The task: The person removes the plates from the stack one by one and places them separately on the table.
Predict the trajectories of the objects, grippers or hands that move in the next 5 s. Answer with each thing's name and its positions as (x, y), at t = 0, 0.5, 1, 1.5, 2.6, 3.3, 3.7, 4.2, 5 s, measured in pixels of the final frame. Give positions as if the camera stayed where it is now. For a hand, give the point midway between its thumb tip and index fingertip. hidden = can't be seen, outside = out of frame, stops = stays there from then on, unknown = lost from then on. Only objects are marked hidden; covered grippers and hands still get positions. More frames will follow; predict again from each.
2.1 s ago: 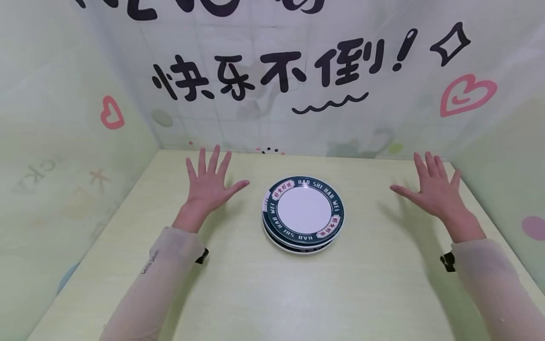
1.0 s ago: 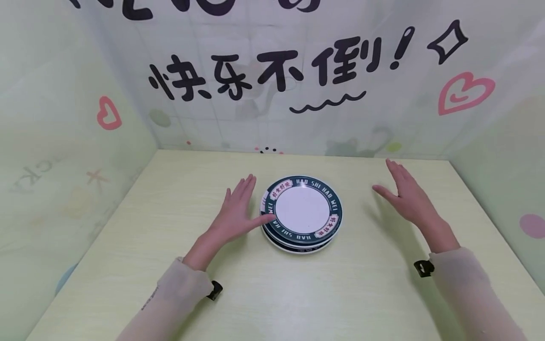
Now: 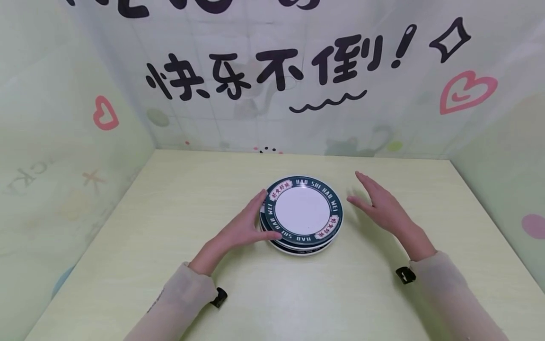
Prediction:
small white plate with green lettered rim: (302, 209) (302, 209) (302, 209) (302, 210) (303, 210) (305, 210) (307, 211) (311, 212) (316, 213)
right hand: (344, 184) (335, 190) (328, 195) (324, 200) (323, 203) (325, 202) (328, 202) (331, 204) (337, 207)

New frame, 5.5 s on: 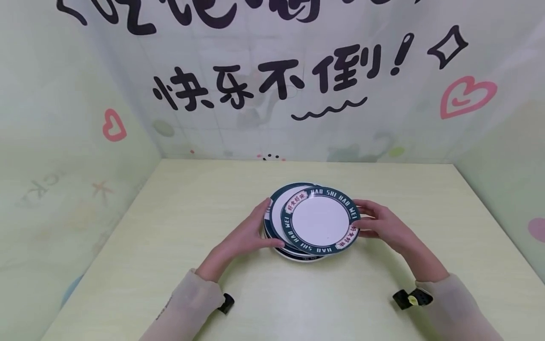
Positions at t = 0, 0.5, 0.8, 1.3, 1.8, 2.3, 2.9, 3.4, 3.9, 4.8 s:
small white plate with green lettered rim: (320, 220) (321, 220) (323, 219) (324, 217) (328, 211) (335, 206) (338, 197) (342, 189) (345, 183) (354, 174)
right hand: (342, 212) (345, 211) (346, 209) (348, 206) (352, 202) (360, 199) (363, 193) (366, 186) (369, 181) (375, 177)

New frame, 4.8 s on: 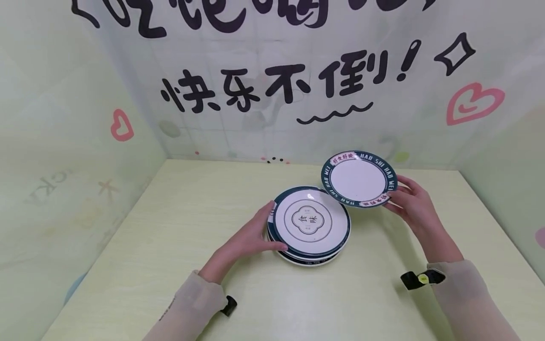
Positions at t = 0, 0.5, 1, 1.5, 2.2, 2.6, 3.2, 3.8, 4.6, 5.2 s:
right hand: (380, 182) (383, 182) (381, 184) (379, 189) (376, 191) (372, 191) (374, 192) (379, 193) (382, 190) (374, 194)

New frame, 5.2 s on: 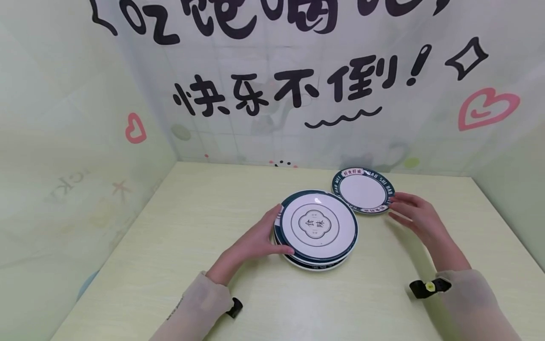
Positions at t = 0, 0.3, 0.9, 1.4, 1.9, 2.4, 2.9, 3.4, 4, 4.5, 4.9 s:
white plate with flower-shaped emblem: (315, 224) (315, 224) (315, 224) (315, 224) (315, 224) (316, 224) (317, 224) (320, 224) (325, 225) stops
right hand: (382, 199) (377, 200) (364, 203) (357, 207) (348, 212) (341, 218) (343, 218) (345, 217) (348, 218) stops

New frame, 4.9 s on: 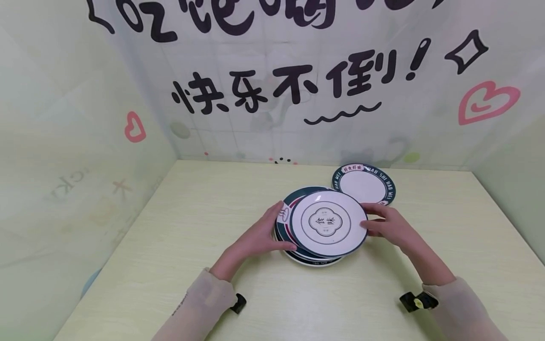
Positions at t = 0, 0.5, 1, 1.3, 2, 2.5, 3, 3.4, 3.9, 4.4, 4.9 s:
white plate with flower-shaped emblem: (327, 223) (329, 222) (331, 223) (333, 223) (336, 222) (342, 218) (349, 214) (356, 211) (364, 205) (370, 202) (379, 197)
right hand: (351, 214) (352, 214) (356, 214) (357, 214) (361, 211) (367, 209) (375, 205) (383, 204) (389, 202) (397, 201) (405, 199)

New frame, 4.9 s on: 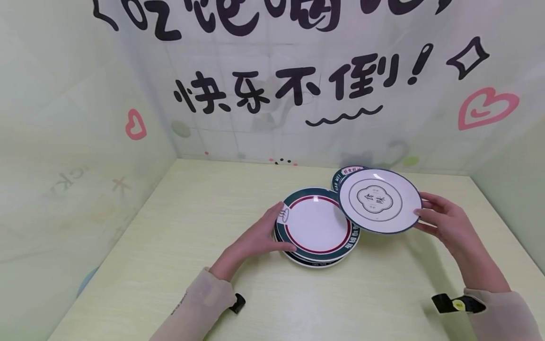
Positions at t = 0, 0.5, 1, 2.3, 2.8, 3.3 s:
white plate with flower-shaped emblem: (379, 200) (385, 197) (393, 193) hidden (417, 193) (422, 191)
right hand: (405, 202) (412, 200) (421, 200) unknown

